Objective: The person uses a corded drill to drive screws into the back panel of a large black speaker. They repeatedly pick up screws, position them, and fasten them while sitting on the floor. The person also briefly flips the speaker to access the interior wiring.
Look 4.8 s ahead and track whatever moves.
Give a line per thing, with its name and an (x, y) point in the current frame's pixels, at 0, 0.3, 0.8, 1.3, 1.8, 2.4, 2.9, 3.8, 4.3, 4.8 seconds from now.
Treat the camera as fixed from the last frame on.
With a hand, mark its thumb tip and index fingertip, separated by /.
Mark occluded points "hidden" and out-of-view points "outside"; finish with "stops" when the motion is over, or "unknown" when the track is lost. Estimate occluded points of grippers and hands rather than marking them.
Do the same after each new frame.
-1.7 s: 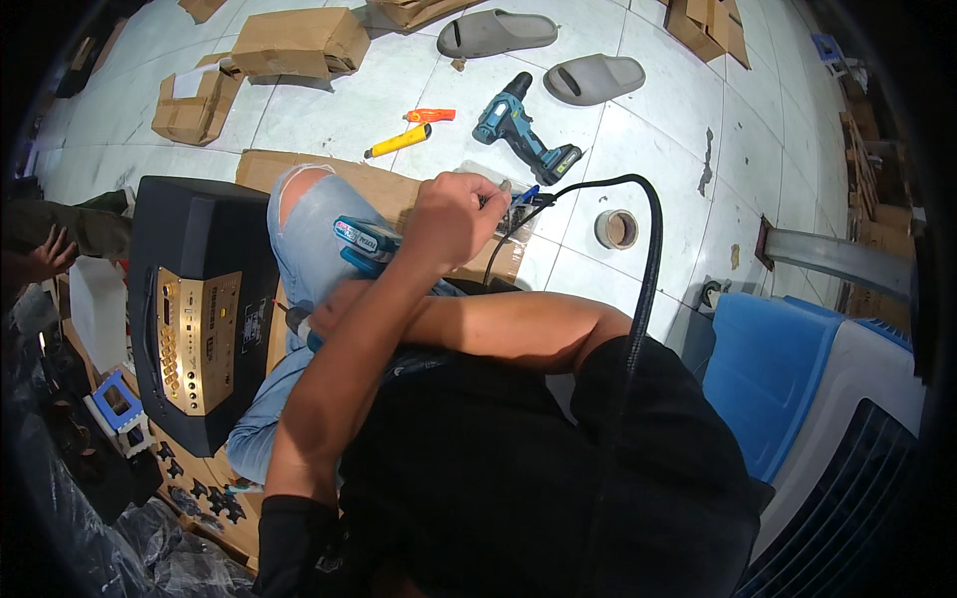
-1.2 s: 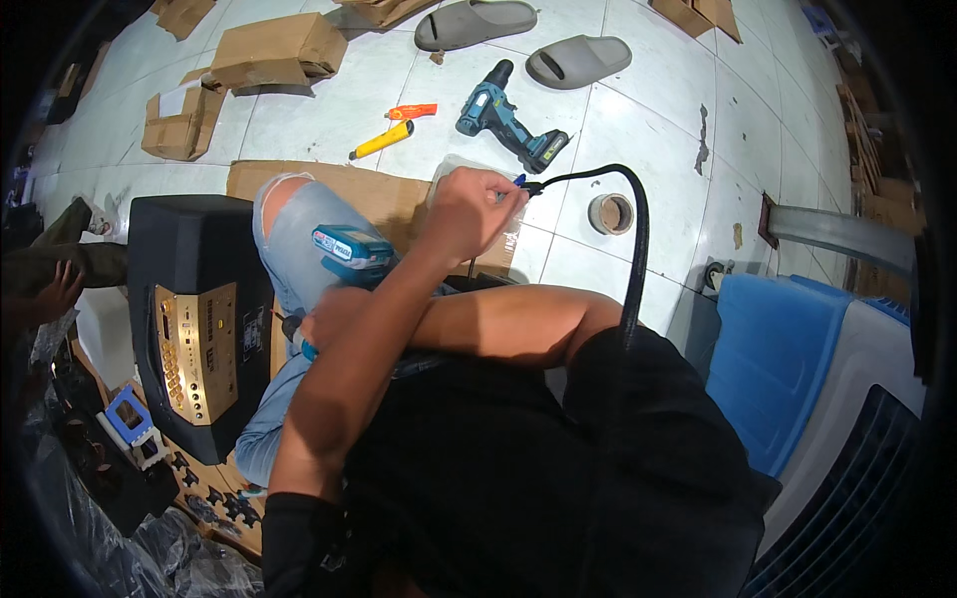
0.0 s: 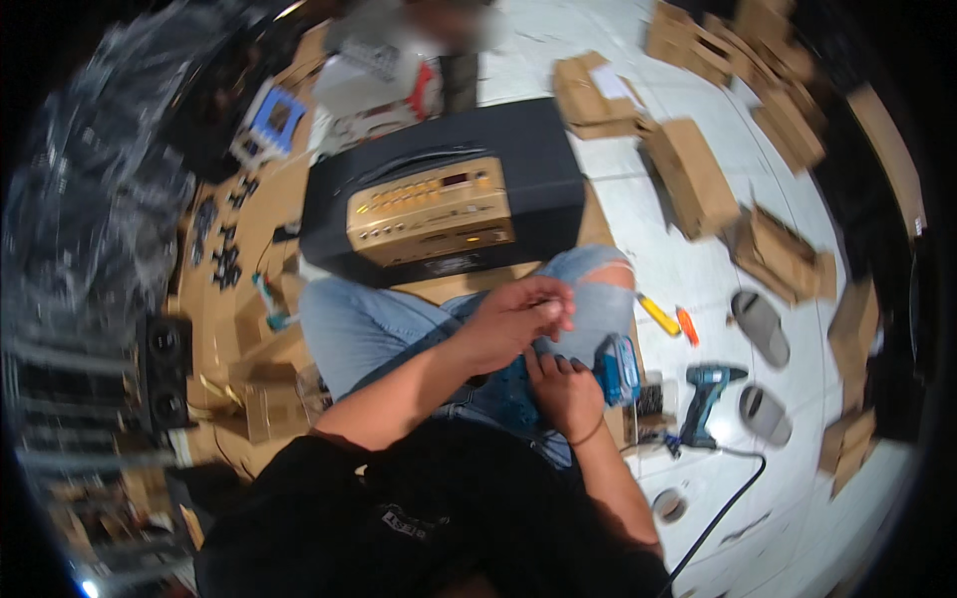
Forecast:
blue cordless drill with silver collar: (541, 392) (533, 386) (516, 418) (515, 417) (534, 406) (545, 348) stops
small black screw: hidden hidden hidden (473, 301) (506, 282) (536, 235) (536, 231) (535, 229) (535, 228) (518, 227)
left hand: (558, 307)/(569, 302) (452, 336)/(458, 331) (450, 289)/(462, 278) (446, 294)/(461, 286) (483, 272)/(499, 267) (515, 228)/(529, 234) (518, 226)/(531, 231) (518, 225)/(530, 230) (518, 224)/(530, 229) (492, 319)/(496, 317)
right hand: (543, 379)/(537, 349) (553, 388)/(539, 349) (543, 400)/(511, 371) (542, 404)/(514, 370) (563, 392)/(541, 358) (571, 344)/(556, 305) (568, 343)/(556, 303) stops

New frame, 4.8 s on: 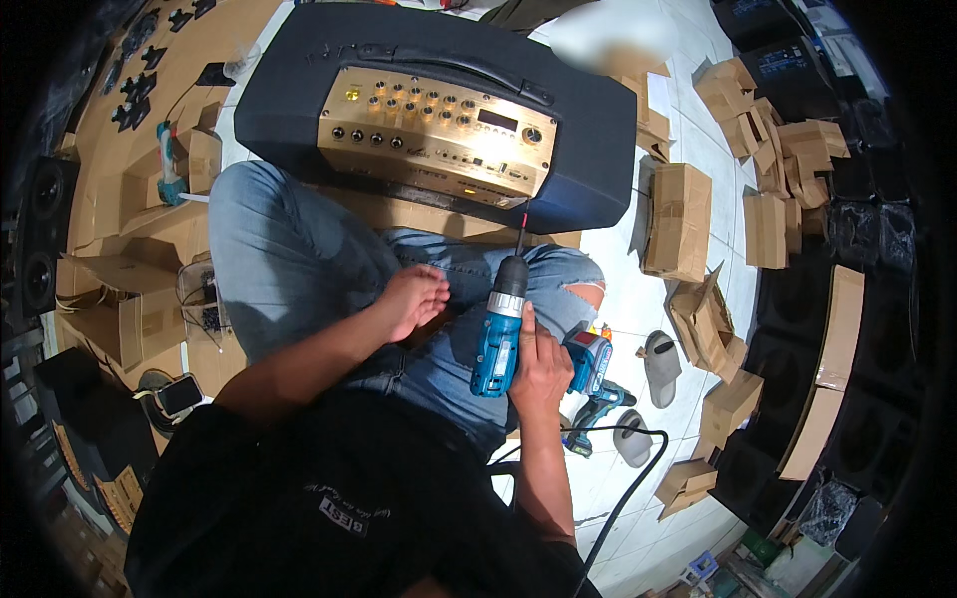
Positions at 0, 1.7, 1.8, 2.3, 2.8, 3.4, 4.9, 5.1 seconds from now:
blue cordless drill with silver collar: (499, 341) (500, 335) (500, 336) (485, 378) (395, 397) (346, 375) (296, 305) (299, 306)
small black screw: hidden hidden hidden hidden (325, 219) (332, 218) (341, 158) (322, 152)
left hand: (438, 277)/(441, 274) (424, 281)/(429, 277) (424, 279)/(430, 276) (373, 244)/(387, 232) (309, 218)/(330, 190) (321, 200)/(341, 186) (333, 148)/(355, 152) (328, 157)/(345, 159)
right hand: (526, 343)/(532, 303) (524, 338)/(532, 298) (526, 338)/(534, 297) (502, 379)/(515, 332) (406, 389)/(395, 335) (384, 374)/(336, 316) (340, 324)/(295, 252) (342, 323)/(300, 253)

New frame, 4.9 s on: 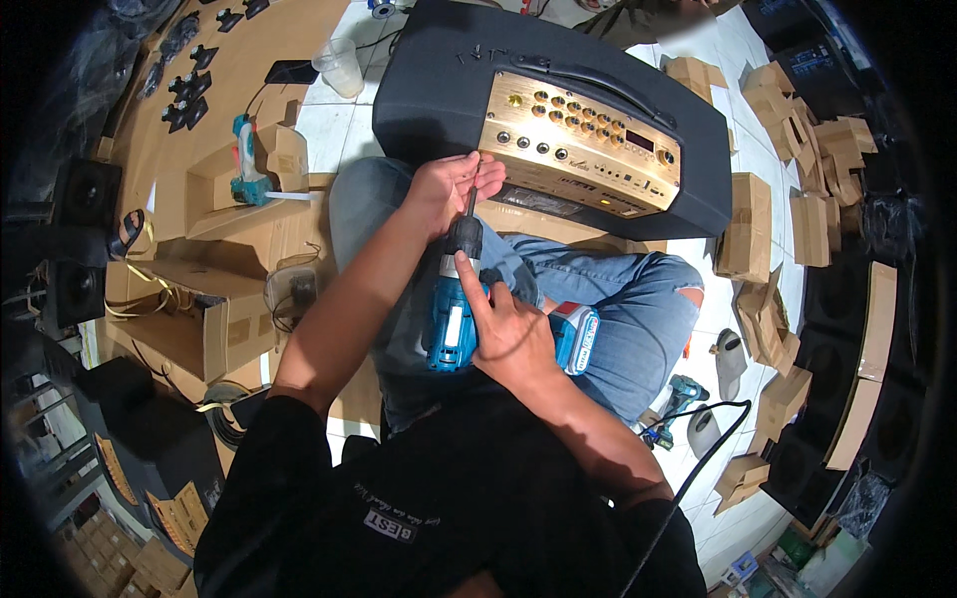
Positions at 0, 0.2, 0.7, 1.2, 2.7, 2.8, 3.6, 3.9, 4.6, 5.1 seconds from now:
blue cordless drill with silver collar: (455, 309) (456, 310) (455, 309) (457, 295) (498, 424) (503, 429) (536, 410) (566, 392) (598, 387) (592, 399)
large black speaker with gold panel: (561, 132) (561, 132) (561, 132) (561, 132) (561, 132) (561, 132) (561, 132) (561, 132) (567, 114) (568, 94)
small black screw: hidden hidden hidden hidden (411, 217) (428, 219) (494, 219) (545, 211) (646, 198) (640, 208)
left hand: (474, 151)/(489, 157) (471, 160)/(481, 163) (382, 316)/(395, 295) (431, 333)/(448, 315) (401, 209)/(414, 176) (421, 204)/(428, 174) (492, 197)/(504, 171) (564, 211)/(574, 160) (589, 154)/(639, 115) (595, 115)/(640, 68)
right hand: (494, 328)/(464, 255) (496, 327)/(466, 256) (487, 321)/(465, 258) (483, 328)/(467, 257) (526, 427)/(499, 364) (530, 430)/(506, 371) (565, 404)/(539, 364) (586, 388)/(586, 351) (596, 397)/(628, 342) (593, 401)/(629, 351)

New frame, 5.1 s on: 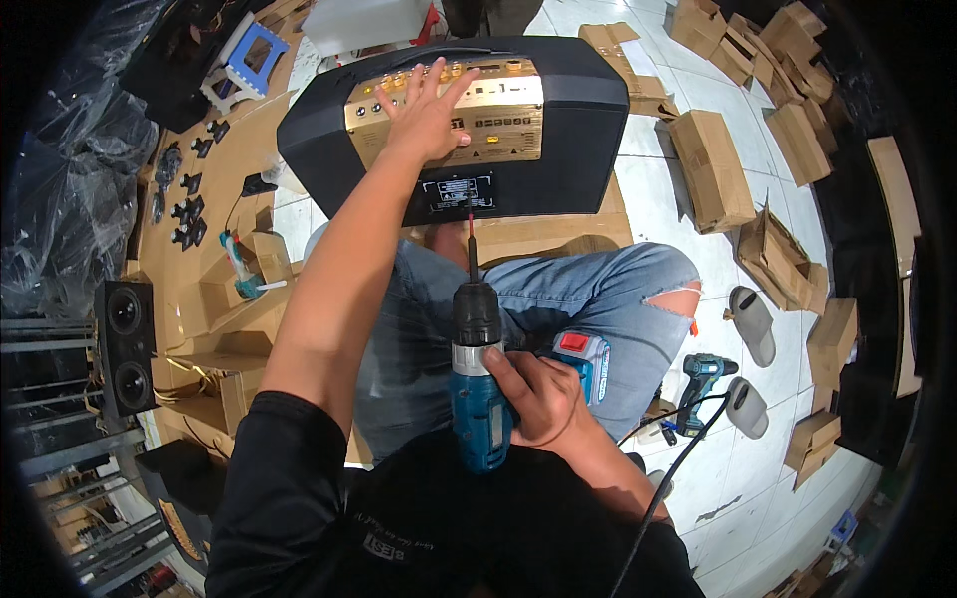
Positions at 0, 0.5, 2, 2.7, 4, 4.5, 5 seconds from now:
blue cordless drill with silver collar: (480, 401) (490, 387) (496, 298) (491, 278) (491, 272) stops
small black screw: (470, 206) (480, 204) (492, 177) (488, 173) (473, 165) stops
left hand: (462, 136)/(473, 73) (465, 134)/(473, 74) (483, 176)/(498, 181) (480, 171)/(495, 175) (450, 170)/(457, 174) (352, 116)/(330, 99) (352, 117)/(332, 100)
right hand: (505, 404)/(486, 346) (500, 392)/(494, 325) (504, 314)/(521, 255) (502, 293)/(515, 239) (496, 282)/(513, 236) stops

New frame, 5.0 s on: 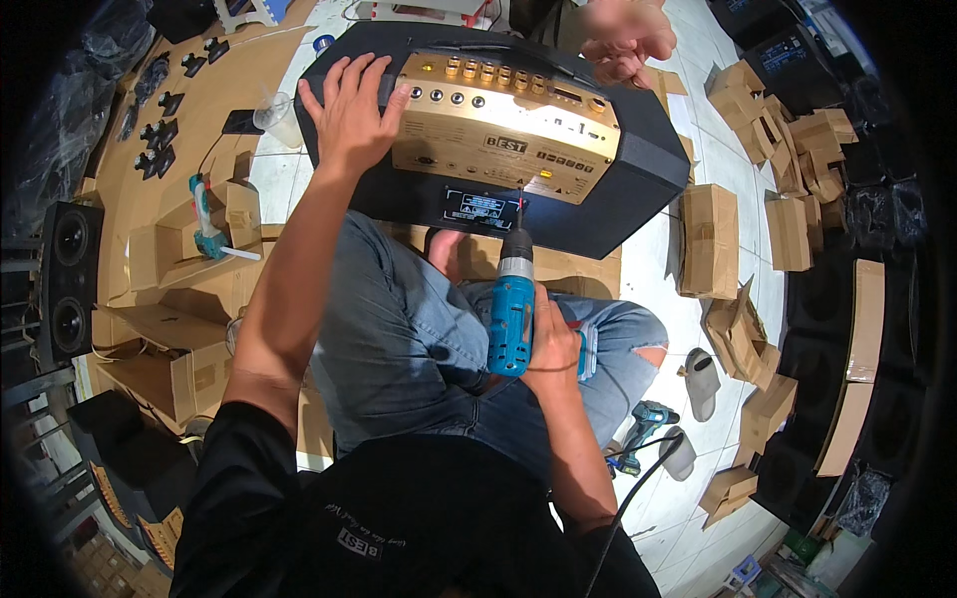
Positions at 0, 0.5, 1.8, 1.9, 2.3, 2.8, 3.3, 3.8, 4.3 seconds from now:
blue cordless drill with silver collar: (513, 311) (513, 310) (796, 456) (787, 460) (736, 414) (673, 364) (620, 326) (620, 326) hidden
large black speaker with gold panel: (496, 135) hidden (474, 129) (490, 138) (492, 158) (441, 194) stops
right hand: (517, 322)/(541, 281) (518, 321)/(542, 278) (772, 388)/(809, 381) (769, 402)/(791, 394) (690, 368)/(705, 354) (665, 349)/(677, 338) (738, 289)/(748, 276) (523, 24)/(514, 18) (421, 48)/(418, 52)

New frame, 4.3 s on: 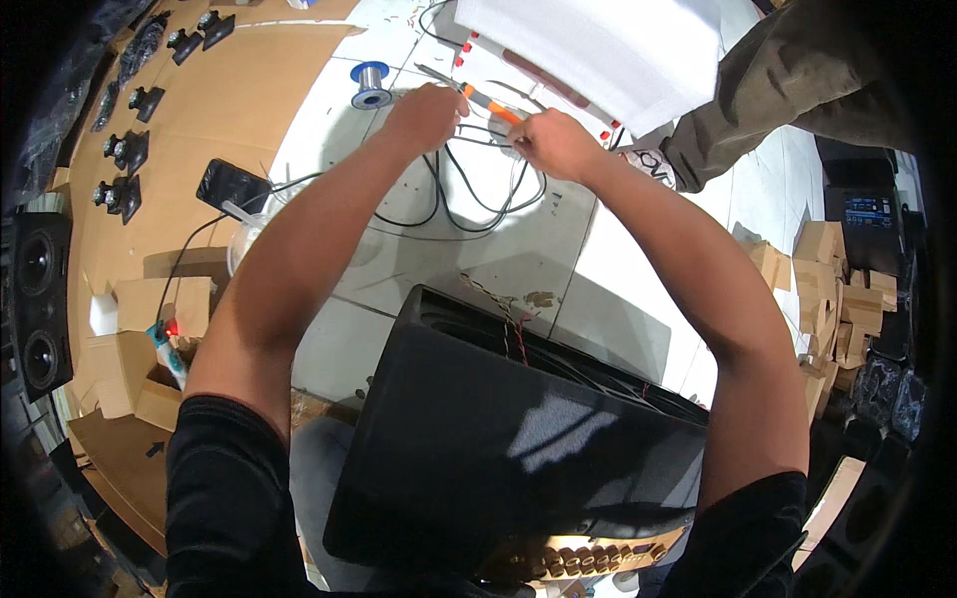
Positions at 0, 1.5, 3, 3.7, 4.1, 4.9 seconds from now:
bunch of small black screws: hidden hidden (568, 211) (573, 204) (594, 205) (725, 438)
left hand: (453, 113)/(455, 116) (454, 121)/(455, 118) (378, 271)/(386, 273) (355, 257)/(369, 251) (337, 253)/(358, 251) (364, 248)/(377, 244)
right hand: (526, 145)/(519, 146) (564, 200)/(559, 193) (573, 219)/(566, 210) (566, 211)/(567, 199) (579, 207)/(576, 199) (602, 215)/(589, 167)

